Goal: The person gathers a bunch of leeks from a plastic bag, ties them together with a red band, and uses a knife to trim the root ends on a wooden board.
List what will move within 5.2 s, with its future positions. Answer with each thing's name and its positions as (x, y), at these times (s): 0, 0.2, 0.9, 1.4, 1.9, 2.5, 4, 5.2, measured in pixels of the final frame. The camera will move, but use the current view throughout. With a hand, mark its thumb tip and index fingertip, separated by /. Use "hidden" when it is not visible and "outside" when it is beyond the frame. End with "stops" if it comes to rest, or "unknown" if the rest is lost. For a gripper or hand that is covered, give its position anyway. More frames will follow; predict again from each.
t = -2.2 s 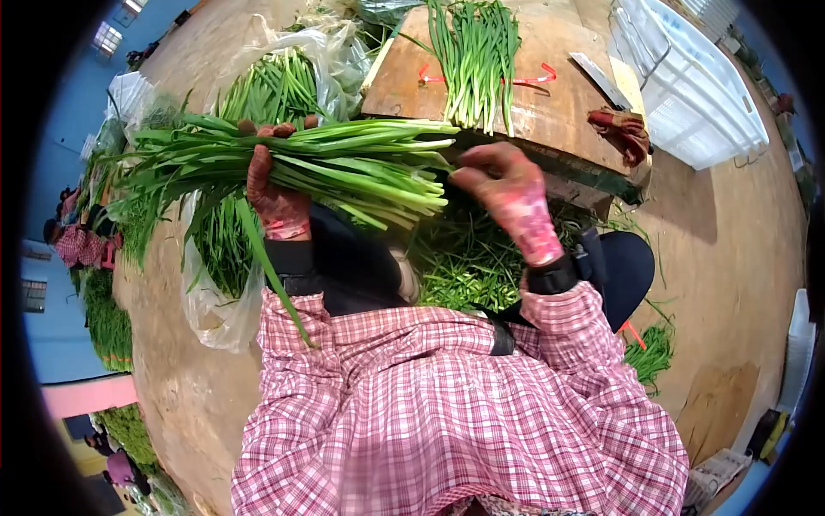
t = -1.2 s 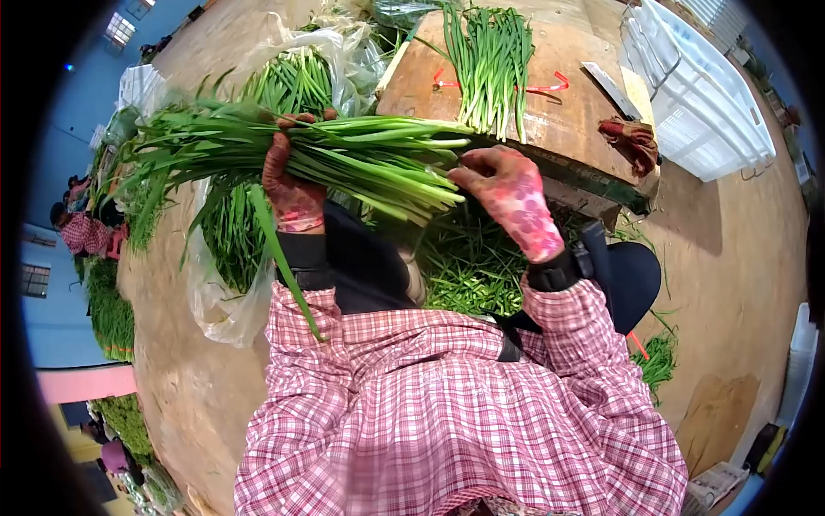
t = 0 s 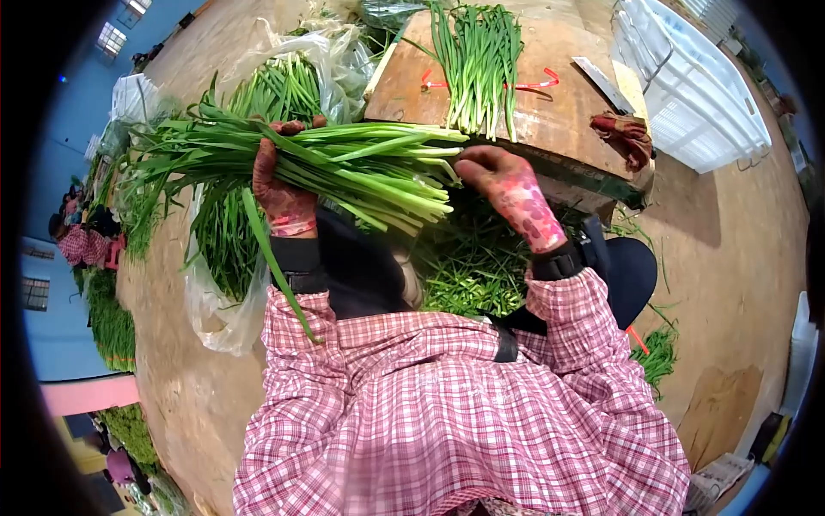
bunch of green leeks with pale stems: (297, 159) (301, 161) (276, 165) (278, 134) (270, 132) (254, 139) (258, 162) (312, 94)
left hand: (264, 146)/(264, 116) (258, 149)/(265, 123) (216, 164)/(220, 133) (256, 112)/(269, 105) (250, 110)/(259, 101) (235, 118)/(243, 110) (218, 159)/(216, 136) (345, 106)/(360, 94)
right hand: (463, 169)/(467, 166) (472, 158)/(468, 156) (517, 177)/(518, 171) (481, 156)/(491, 137) (518, 191)/(521, 190) (520, 174)/(521, 171) (533, 170)/(540, 170) (404, 205)/(417, 142)

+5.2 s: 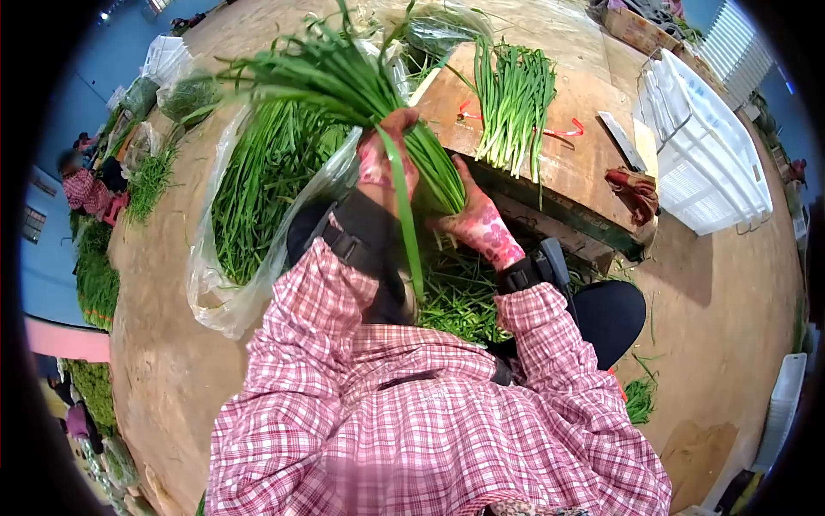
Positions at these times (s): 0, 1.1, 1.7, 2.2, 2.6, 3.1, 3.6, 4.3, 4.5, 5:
bunch of green leeks with pale stems: (367, 98) (452, 144) (443, 148) (451, 150) (446, 142) (454, 146) (445, 150) (442, 146) stops
left hand: (397, 117)/(411, 109) (436, 168)/(478, 172) (449, 186)/(484, 183) (460, 192)/(480, 192) (467, 191)/(479, 183) (447, 173)/(469, 173) (438, 178)/(466, 169) (446, 189)/(482, 173) (438, 187)/(476, 170) (450, 192)/(469, 186)
right hand: (430, 221)/(451, 166) (482, 186)/(490, 182) (497, 194)/(495, 208) (481, 193)/(488, 192) (505, 204)/(506, 205) (485, 201)/(488, 191) (477, 195)/(490, 196) (528, 212)/(528, 202) (479, 190)/(478, 187) (463, 189)/(471, 192)

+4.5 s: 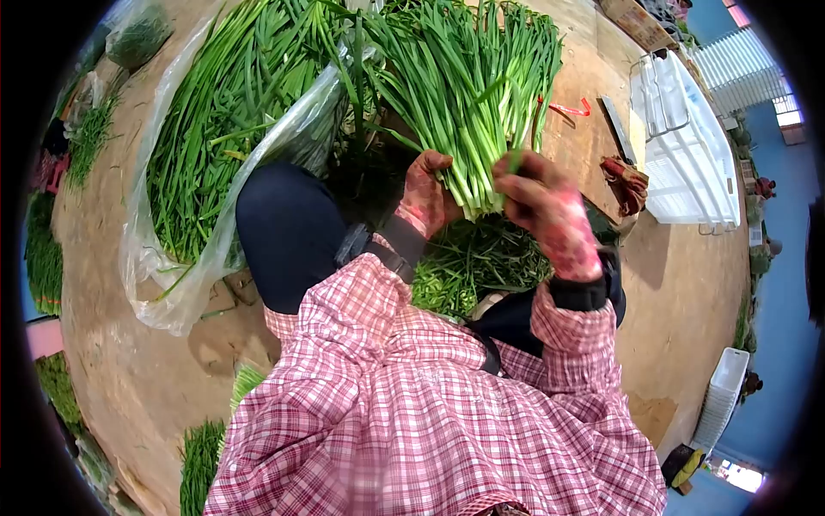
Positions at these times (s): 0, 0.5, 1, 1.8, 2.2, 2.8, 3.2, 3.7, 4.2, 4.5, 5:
bunch of green leeks with pale stems: (451, 106) (441, 104) (441, 100) (441, 102) (442, 100) (453, 114) (453, 117) (457, 120) (462, 109) (472, 109) (472, 122)
left hand: (442, 157)/(488, 142) (449, 161)/(472, 157) (457, 160)/(479, 160) (456, 150)/(489, 149) (463, 163)/(482, 160) (451, 165)/(477, 167) (448, 169)/(470, 169) (425, 176)/(434, 174) (435, 198)/(434, 191) (421, 205)/(395, 190) (465, 227)/(457, 198)
right hand: (507, 176)/(500, 169) (470, 163)/(477, 166) (555, 226)/(555, 219) (507, 157)/(514, 144) (531, 171)/(533, 163) (503, 176)/(494, 171) (467, 194)/(466, 174) (460, 205)/(466, 181) (474, 198)/(478, 180) (488, 196)/(483, 199) (486, 203)/(479, 196)

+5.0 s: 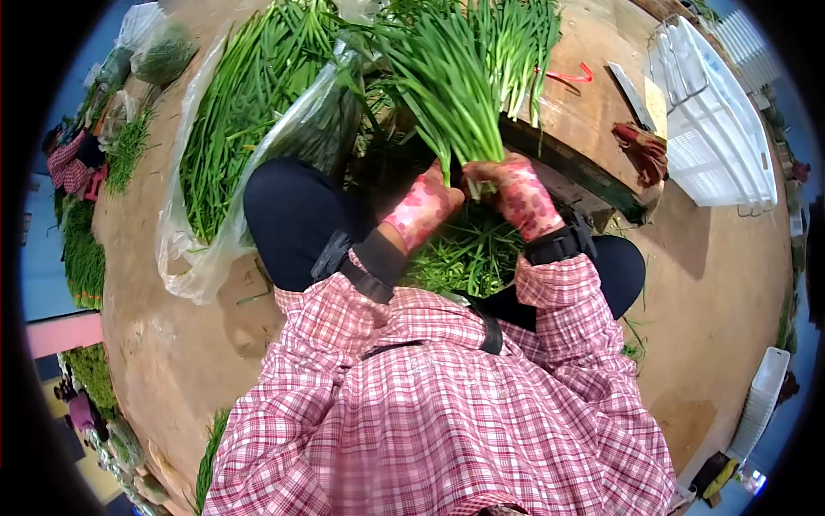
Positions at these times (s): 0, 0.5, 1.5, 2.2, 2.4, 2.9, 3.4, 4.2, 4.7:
bunch of green leeks with pale stems: (454, 93) (455, 92) (427, 102) (549, 20) (545, 46) (533, 53) (534, 46) (538, 51) (528, 33)
left hand: (460, 196)/(454, 170) (460, 179)/(466, 188) (418, 141)/(465, 125) (558, 25)/(530, 19) (540, 16)/(506, 2) (555, 80)/(558, 77) (555, 83)/(570, 75) (540, 48)/(546, 36) (489, 39)/(488, 32)
right hand: (472, 168)/(468, 163) (459, 174)/(462, 160) (470, 229)/(493, 175) (528, 83)/(525, 84) (526, 94)/(524, 91) (555, 98)/(554, 101) (551, 97)/(553, 92) (557, 89)/(554, 89) (558, 86)/(556, 83)

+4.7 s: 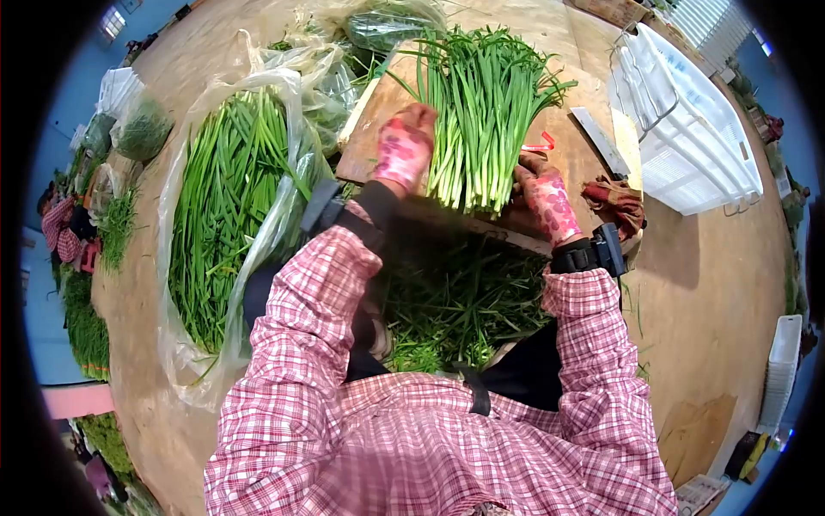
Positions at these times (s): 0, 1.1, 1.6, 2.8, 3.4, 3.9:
left hand: (438, 128)/(436, 118) (274, 178)/(273, 168) (236, 115)/(216, 127) (224, 111)/(214, 115) (232, 119)/(217, 115) (218, 119)/(205, 115)
right hand: (517, 166)/(516, 158) (409, 147)/(395, 138) (266, 114)/(276, 115) (264, 94)/(275, 91) (237, 112)/(246, 112) (240, 106)/(251, 108)

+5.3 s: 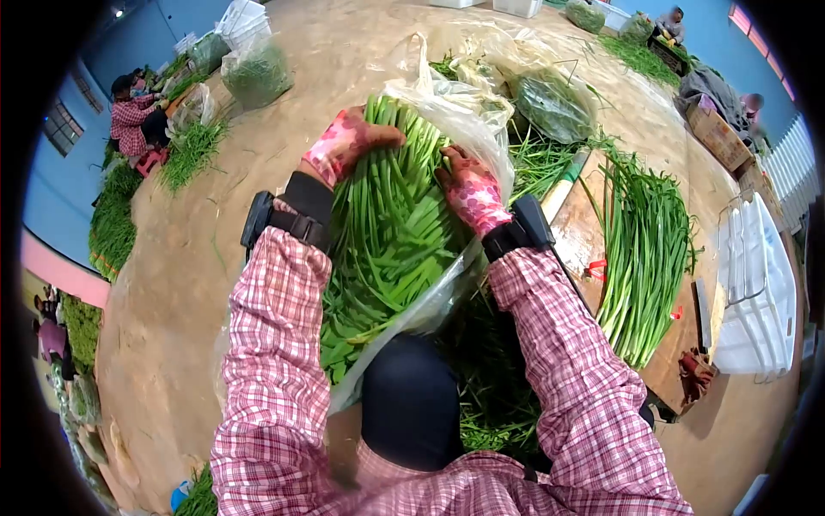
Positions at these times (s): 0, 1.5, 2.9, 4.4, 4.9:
bunch of long leafy green leeks: (389, 206) (278, 193) (435, 157) (567, 396) (642, 354)
left hand: (401, 135)/(391, 135) (225, 105)/(233, 79) (335, 225)/(338, 197) (549, 474)/(590, 455) (652, 396)/(666, 348)
right hand: (438, 172)/(444, 146) (416, 186)/(411, 175) outside outside (656, 419)/(671, 361)

